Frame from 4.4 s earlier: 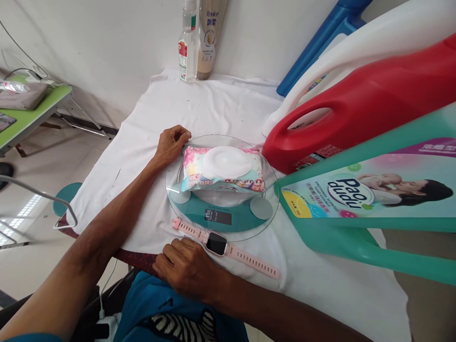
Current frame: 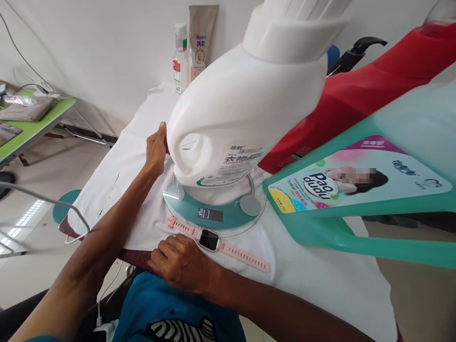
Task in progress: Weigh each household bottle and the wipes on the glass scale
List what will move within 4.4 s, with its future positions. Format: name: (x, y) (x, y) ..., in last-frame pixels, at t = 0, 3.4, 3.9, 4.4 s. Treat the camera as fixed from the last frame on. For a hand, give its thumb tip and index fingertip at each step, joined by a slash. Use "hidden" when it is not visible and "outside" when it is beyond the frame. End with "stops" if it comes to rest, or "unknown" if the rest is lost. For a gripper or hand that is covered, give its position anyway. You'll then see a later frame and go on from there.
red detergent bottle: (353, 95) (353, 95) (348, 71) (342, 42)

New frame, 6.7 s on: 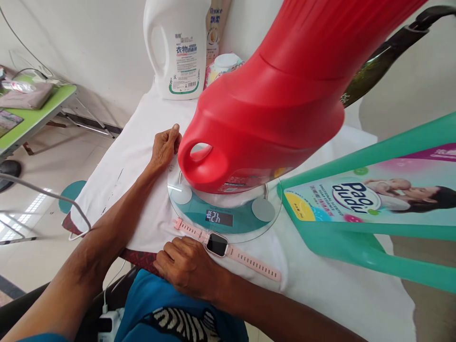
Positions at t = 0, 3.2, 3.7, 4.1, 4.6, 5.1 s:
green detergent jug: (378, 199) (453, 180) outside hidden (296, 117) (283, 113)

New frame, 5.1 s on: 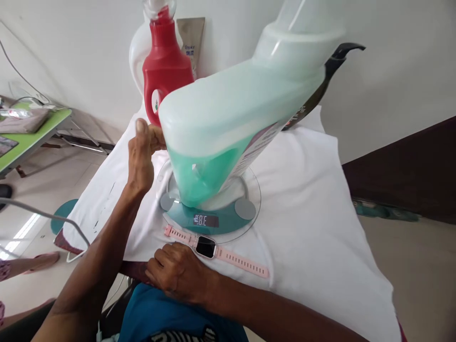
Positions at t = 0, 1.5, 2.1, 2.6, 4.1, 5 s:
green detergent jug: (228, 123) (228, 123) (228, 123) (209, 126) (123, 110) (123, 110)
dark olive pump bottle: (317, 90) (317, 90) (317, 90) (317, 90) (317, 90) (283, 105)
left hand: (139, 122)/(166, 146) (163, 143)/(170, 160) (174, 167)/(179, 144) (192, 115)/(182, 141) (150, 155)/(135, 135) (172, 162)/(179, 152)
right hand: (145, 267)/(156, 270) (148, 263)/(158, 271) (145, 269)/(155, 276) (145, 272)/(157, 279) (298, 74)/(349, 52) (275, 89)/(274, 103)

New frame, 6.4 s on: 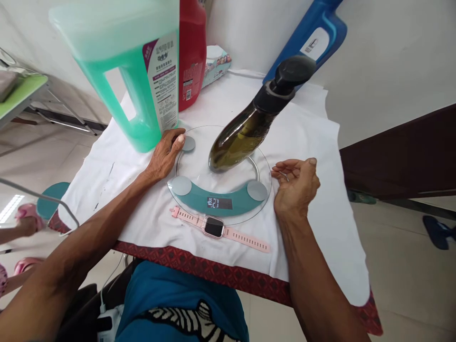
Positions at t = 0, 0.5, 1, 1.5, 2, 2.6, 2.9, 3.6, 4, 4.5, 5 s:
dark olive pump bottle: (249, 125) (249, 125) (249, 125) (241, 107) (198, 75) stops
blue plastic bottle: (312, 40) (312, 40) (312, 40) (312, 40) (312, 40) (312, 40) (299, 45) (339, 32) (241, 120) (238, 128) (244, 120)
right hand: (314, 157)/(283, 166) (303, 154)/(274, 164) (287, 138)/(289, 125) (247, 49)/(250, 73) (188, 30)/(201, 42) (276, 23)/(310, 8) (303, 37)/(328, 31) (339, 33)/(376, 25) (242, 124)/(267, 113) (253, 128)/(259, 123) (361, 181)/(297, 196)

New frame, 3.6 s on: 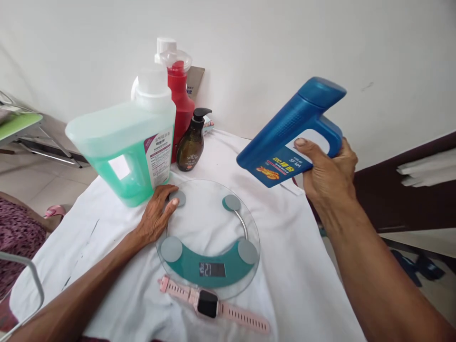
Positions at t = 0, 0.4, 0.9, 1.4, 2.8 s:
blue plastic bottle: (292, 135) (229, 193) (226, 197) (231, 188) (228, 199)
right hand: (293, 140)/(315, 138) (231, 210)/(250, 196) (241, 218)/(244, 202) (337, 273)/(286, 273) (222, 220)/(233, 202)

